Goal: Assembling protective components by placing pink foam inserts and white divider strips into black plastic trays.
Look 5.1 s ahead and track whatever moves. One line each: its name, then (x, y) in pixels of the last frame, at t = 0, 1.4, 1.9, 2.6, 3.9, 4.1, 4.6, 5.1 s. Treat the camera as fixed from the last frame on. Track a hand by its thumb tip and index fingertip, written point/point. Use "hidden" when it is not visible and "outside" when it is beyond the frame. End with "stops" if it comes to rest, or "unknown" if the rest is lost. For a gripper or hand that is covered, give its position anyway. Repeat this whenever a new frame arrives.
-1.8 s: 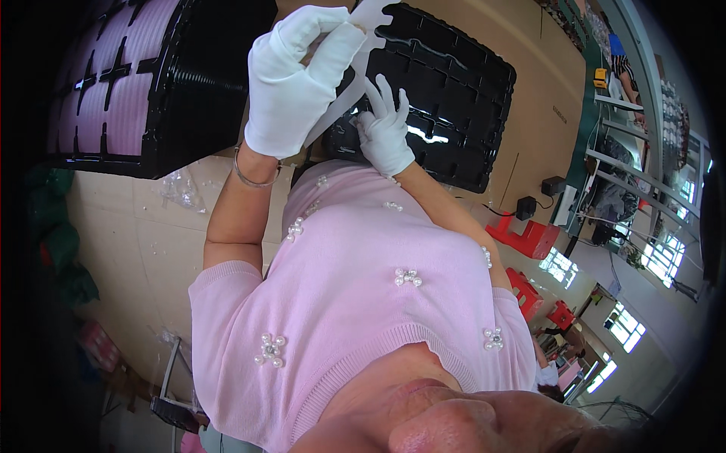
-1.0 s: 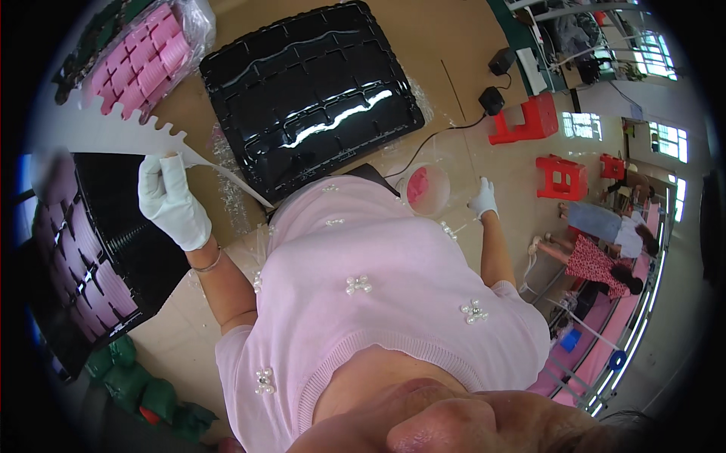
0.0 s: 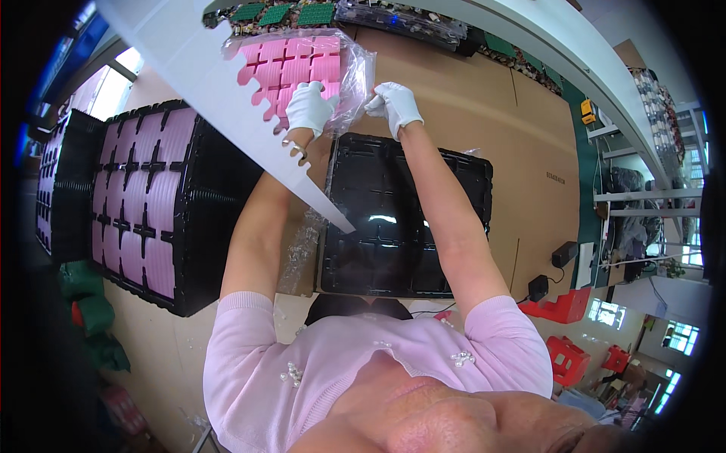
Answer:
pink slotted foam insert: (290, 75) (289, 70) (304, 95) (394, 177) (420, 235) (414, 228) (413, 217) (411, 216)
left hand: (336, 100)/(318, 89) (336, 85)/(328, 88) (274, 126)/(293, 118) (319, 147)/(334, 146) (357, 187)/(357, 194) (351, 178)/(351, 182) (352, 165)/(342, 163) (350, 165)/(341, 166)
right hand: (376, 86)/(372, 90) (327, 58)/(335, 61) (369, 58)/(368, 65) (452, 159)/(451, 159) (483, 187)/(484, 185) (476, 179)/(479, 176) (472, 169)/(478, 166) (472, 169)/(477, 166)

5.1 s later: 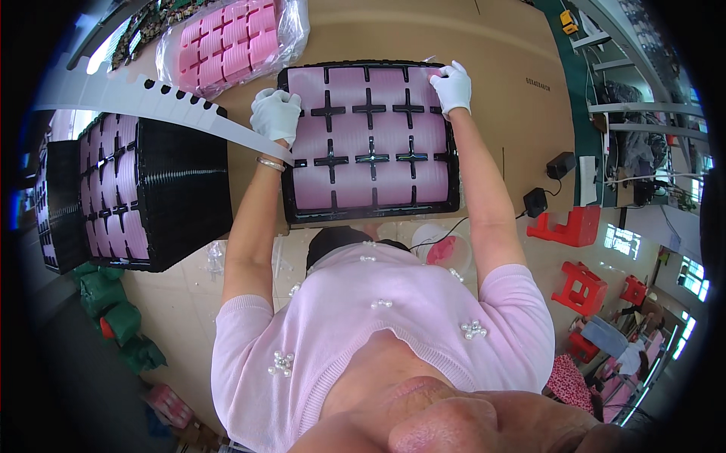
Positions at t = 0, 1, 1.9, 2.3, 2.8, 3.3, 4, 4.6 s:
left hand: (295, 99)/(288, 103) (296, 99)/(287, 102) (293, 135)/(289, 75) (304, 183)/(309, 114) (304, 194)/(306, 126) (341, 182)/(340, 119) (383, 171)/(391, 120) (400, 180)/(416, 131)
right hand: (431, 78)/(437, 74) (430, 78)/(436, 76) (464, 113)/(477, 76) (436, 179)/(432, 123) (437, 184)/(432, 131) (408, 184)/(412, 125) unknown

